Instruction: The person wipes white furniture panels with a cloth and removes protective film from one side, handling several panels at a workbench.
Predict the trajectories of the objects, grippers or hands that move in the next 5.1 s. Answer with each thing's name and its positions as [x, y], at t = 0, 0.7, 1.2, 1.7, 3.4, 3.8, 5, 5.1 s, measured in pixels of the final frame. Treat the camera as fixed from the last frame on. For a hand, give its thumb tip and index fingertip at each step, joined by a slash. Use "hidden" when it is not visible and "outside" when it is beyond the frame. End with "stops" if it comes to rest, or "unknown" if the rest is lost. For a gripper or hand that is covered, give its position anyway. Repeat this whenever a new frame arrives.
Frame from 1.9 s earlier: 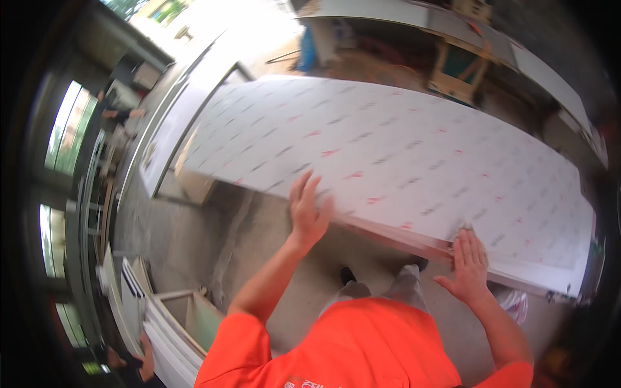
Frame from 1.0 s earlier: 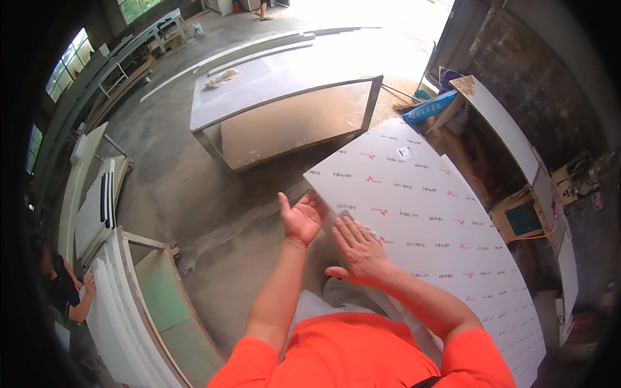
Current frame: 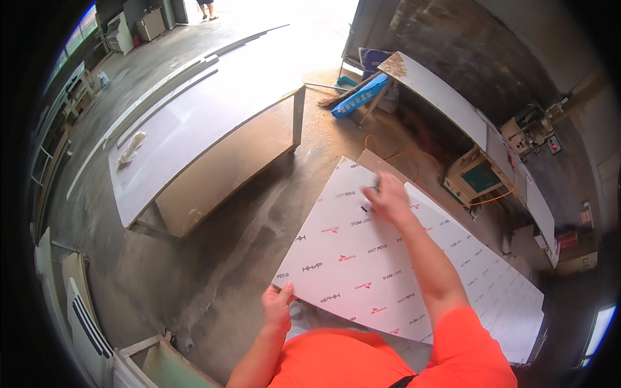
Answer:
white panel with printed protective film: [437, 272] [436, 264] [424, 289] [384, 288] [238, 290] [100, 286] hidden hidden
crumpled wiping cloth: [382, 186] [362, 180] [451, 244] [457, 244] hidden hidden hidden hidden
left hand: [289, 283]/[292, 278] [287, 285]/[289, 280] [278, 317]/[281, 310] [224, 285]/[227, 275] [256, 299]/[267, 290] [140, 291]/[152, 279] [50, 257]/[52, 250] [46, 256]/[48, 249]
right hand: [364, 190]/[380, 180] [344, 189]/[360, 174] [442, 249]/[454, 236] [457, 250]/[458, 238] unknown

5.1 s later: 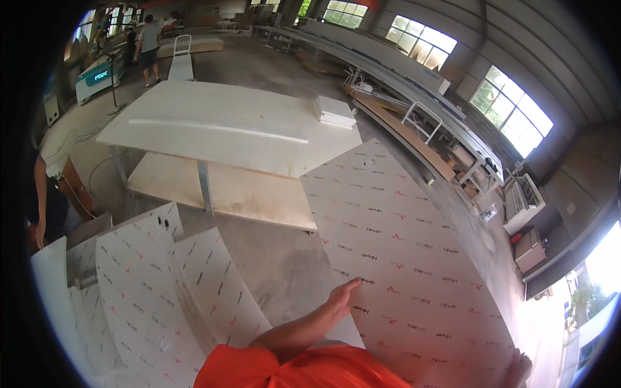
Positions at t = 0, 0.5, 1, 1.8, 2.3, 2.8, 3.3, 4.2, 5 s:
white panel with printed protective film: [412, 274] [352, 178] [301, 137] [257, 105] [257, 100] [248, 86] [248, 86] hidden hidden
crumpled wiping cloth: hidden [451, 222] [384, 160] [379, 134] [334, 125] [317, 109] [302, 151] [264, 236] outside
left hand: [361, 279]/[368, 284] [303, 174]/[307, 179] [260, 139]/[265, 143] [255, 134]/[259, 133] [242, 116]/[244, 117] [242, 191]/[241, 194] [262, 190]/[262, 193] [301, 296]/[297, 297] unknown
right hand: [517, 352]/[519, 361] [444, 216]/[450, 229] [378, 158]/[385, 169] [371, 133]/[375, 140] [327, 123]/[328, 126] [312, 110]/[315, 110] [295, 150]/[295, 153] [257, 238]/[256, 243] outside

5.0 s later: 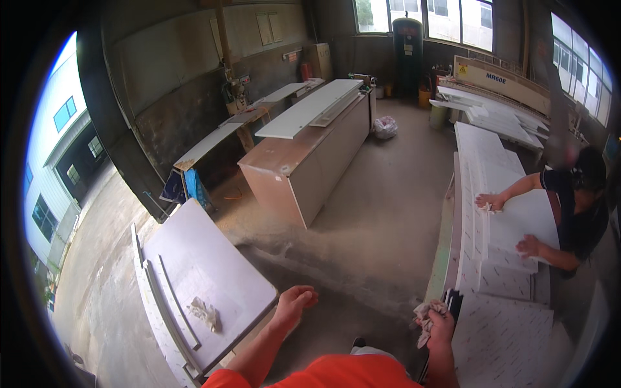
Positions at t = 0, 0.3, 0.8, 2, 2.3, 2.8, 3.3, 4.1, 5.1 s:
crumpled wiping cloth: [427, 318] [372, 245] [346, 168] [291, 129] [290, 133] [285, 131] [311, 107] [309, 112] [274, 130]
plain white panel with hinge holes: [315, 106] [315, 106] [315, 106] [307, 119] [305, 118] [304, 117] stops
left hand: [309, 293]/[313, 290] [309, 266]/[313, 266] [296, 170]/[300, 171] [276, 148]/[288, 138] [276, 150]/[286, 138] [276, 151]/[284, 139] [276, 148]/[285, 137] [274, 144]/[286, 138] [278, 142]/[288, 141]
right hand: [429, 311]/[430, 302] [373, 240]/[370, 232] [346, 164]/[343, 161] [292, 143]/[281, 138] [292, 144]/[281, 142] [281, 143]/[272, 139] [304, 114]/[307, 108] [306, 122]/[306, 115] [275, 140]/[262, 139]

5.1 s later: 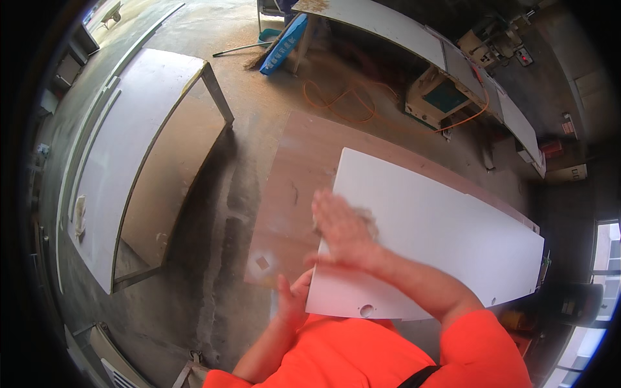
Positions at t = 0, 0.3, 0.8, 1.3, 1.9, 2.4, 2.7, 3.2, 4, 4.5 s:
crumpled wiping cloth: [357, 221] [365, 183] [362, 181] [354, 168] [374, 173] [355, 182] [373, 183] [372, 208] [367, 176] [363, 171]
plain white panel with hinge holes: [456, 242] [455, 244] [456, 249] [456, 255] [450, 238] [443, 226] [456, 241] [455, 247] [460, 242] [457, 237]
right hand: [310, 246]/[323, 187] [308, 211]/[329, 156] [308, 203]/[328, 149] [296, 198]/[320, 147] [320, 191]/[354, 147] [308, 211]/[341, 163] [330, 203]/[359, 160] [331, 228]/[352, 190] [310, 200]/[340, 151] [309, 198]/[341, 146]

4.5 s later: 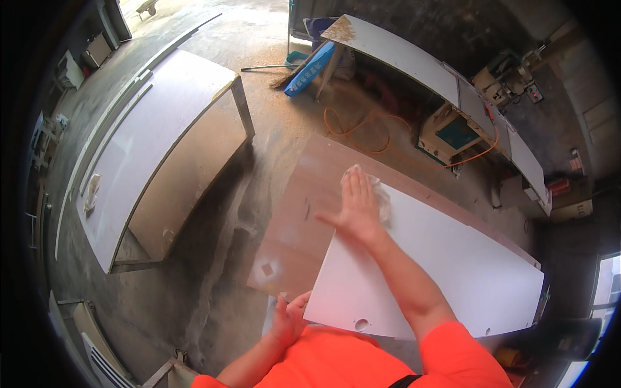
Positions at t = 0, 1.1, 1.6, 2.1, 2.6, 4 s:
crumpled wiping cloth: [371, 196] [333, 262] [392, 205] [508, 265] [394, 291] [524, 327]
plain white panel with hinge holes: [454, 267] [462, 276] [490, 288] stops
left hand: [279, 295]/[320, 292] [288, 294]/[323, 298] [391, 274]/[389, 242] [393, 263]/[386, 233] [370, 246]/[368, 222] [456, 264]/[463, 251]
right hand: [320, 215]/[354, 172] [319, 295]/[333, 249] [377, 221]/[398, 194] [502, 260]/[514, 260] [387, 312]/[401, 277] [527, 327]/[530, 324]

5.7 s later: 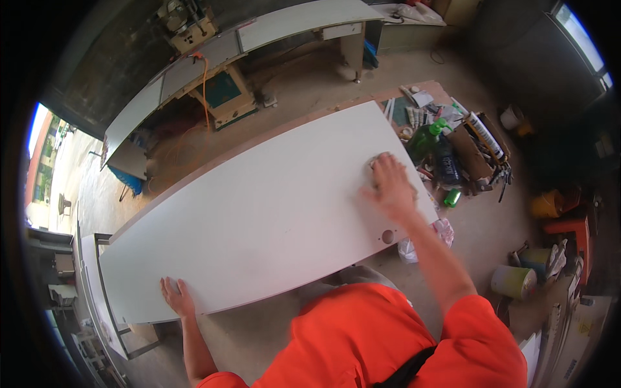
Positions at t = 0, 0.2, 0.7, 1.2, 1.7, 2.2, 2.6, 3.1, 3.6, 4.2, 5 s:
crumpled wiping cloth: [384, 173] [263, 250] [277, 230] [282, 157] [365, 115] [371, 116] [371, 115] [408, 175] [292, 263] [426, 204] [365, 229]
left hand: [178, 285]/[166, 282] [178, 285]/[166, 280] [182, 286]/[169, 279] [186, 289]/[172, 281] [185, 290]/[171, 281] [181, 293]/[169, 285] [182, 292]/[169, 284] [180, 290]/[167, 283] [179, 282]/[166, 274] [177, 277]/[165, 269] [178, 284]/[166, 276]
right hand: [363, 190]/[376, 165] [263, 282]/[258, 239] [257, 263]/[263, 221] [253, 184]/[273, 144] [329, 136]/[357, 109] [348, 132]/[377, 108] [350, 130]/[380, 105] [383, 187]/[412, 161] [276, 294]/[294, 253] [382, 207]/[426, 196] [335, 257]/[357, 227]

